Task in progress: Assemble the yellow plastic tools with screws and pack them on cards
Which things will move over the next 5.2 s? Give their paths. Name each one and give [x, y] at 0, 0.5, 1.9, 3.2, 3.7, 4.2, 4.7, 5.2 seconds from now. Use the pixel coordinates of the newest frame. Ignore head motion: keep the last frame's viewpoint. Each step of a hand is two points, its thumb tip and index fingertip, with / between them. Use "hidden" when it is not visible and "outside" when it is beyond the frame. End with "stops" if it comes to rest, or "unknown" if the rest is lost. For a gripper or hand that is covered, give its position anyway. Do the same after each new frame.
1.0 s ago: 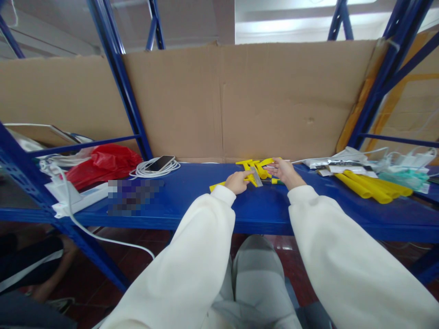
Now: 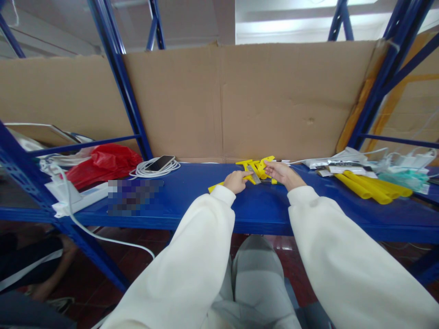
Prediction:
right hand: [261, 163]/[265, 161] [256, 164]/[264, 166] [249, 174]/[259, 171] [248, 171]/[257, 174] [251, 177]/[254, 171] [252, 177]/[255, 171] [255, 175]/[252, 166] [255, 175]/[251, 167]

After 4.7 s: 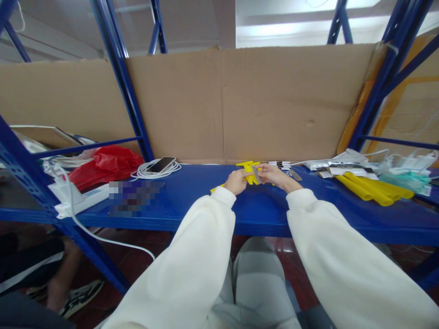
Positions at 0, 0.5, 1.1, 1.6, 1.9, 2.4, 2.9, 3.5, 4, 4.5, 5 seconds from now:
metal scraper blade: [257, 175] [256, 175] [260, 178] [262, 178] [263, 179] [263, 182] [261, 180] [257, 174] [256, 173] [257, 176] [259, 177]
left hand: [243, 180]/[255, 174] [242, 180]/[254, 174] [244, 181]/[257, 176] [248, 182]/[256, 177] [251, 182]/[256, 178] [247, 182]/[258, 179] [247, 181]/[259, 176] [244, 180]/[256, 174] [244, 180]/[254, 172] [245, 180]/[255, 165] [245, 181]/[256, 164]
right hand: [255, 176]/[253, 168] [255, 177]/[251, 169] [253, 170]/[256, 171] [254, 168]/[259, 172] [253, 169]/[257, 172] [251, 167]/[258, 174] [250, 164]/[259, 172] [251, 176]/[255, 175] [250, 173]/[251, 172] stops

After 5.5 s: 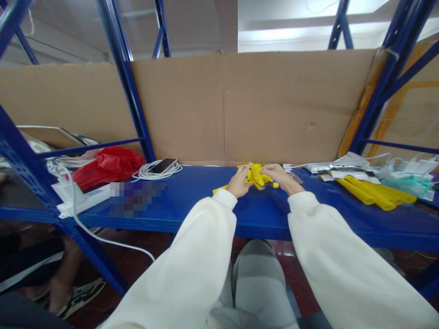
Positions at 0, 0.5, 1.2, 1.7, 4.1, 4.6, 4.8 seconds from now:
yellow plastic clamp strip: [255, 173] [256, 173] [257, 174] [256, 177] [260, 181] [260, 186] [260, 186]
left hand: [252, 184]/[253, 162] [251, 184]/[255, 167] [250, 182]/[254, 180] [250, 183]/[257, 176] [253, 185]/[258, 181] [252, 187]/[258, 183] [252, 187]/[258, 185]

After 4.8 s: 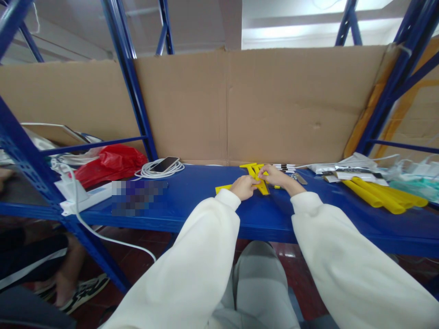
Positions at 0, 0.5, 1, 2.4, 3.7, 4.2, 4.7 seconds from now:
yellow plastic clamp strip: [263, 186] [263, 184] [257, 176] [240, 163] [248, 172] stops
left hand: [255, 187]/[261, 185] [255, 185]/[261, 183] [250, 180]/[256, 176] [245, 173]/[245, 171] [251, 182]/[253, 179] stops
right hand: [260, 176]/[258, 179] [259, 173]/[257, 169] [252, 177]/[254, 177] [295, 178]/[296, 179] [295, 179]/[293, 179] [292, 179]/[292, 180] [293, 176]/[291, 178]

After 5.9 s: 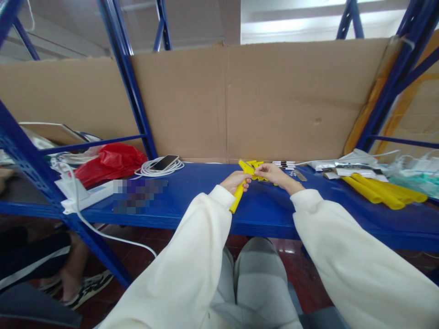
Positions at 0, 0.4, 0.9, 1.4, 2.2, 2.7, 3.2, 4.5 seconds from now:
yellow plastic clamp strip: [247, 167] [248, 166] [246, 166] [238, 164] [238, 165] [239, 167] [242, 169] [244, 169]
green and yellow screwdriver: [276, 184] [276, 184] [276, 184] [276, 178] [275, 167] [277, 169] [279, 163] [279, 163]
left hand: [252, 177]/[252, 174] [254, 176]/[253, 174] [250, 175]/[249, 172] [244, 172]/[244, 170] [244, 173]/[243, 170] [244, 175]/[243, 172] [252, 174]/[247, 173] [250, 179]/[248, 176]

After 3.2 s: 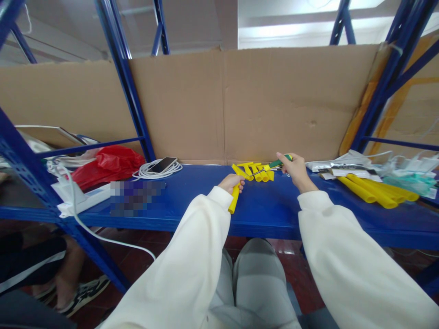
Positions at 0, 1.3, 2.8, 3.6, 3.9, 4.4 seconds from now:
right hand: [274, 151]/[282, 161] [274, 151]/[281, 161] [272, 150]/[275, 160] [273, 152]/[278, 159] [273, 152]/[273, 156] [272, 151]/[278, 159]

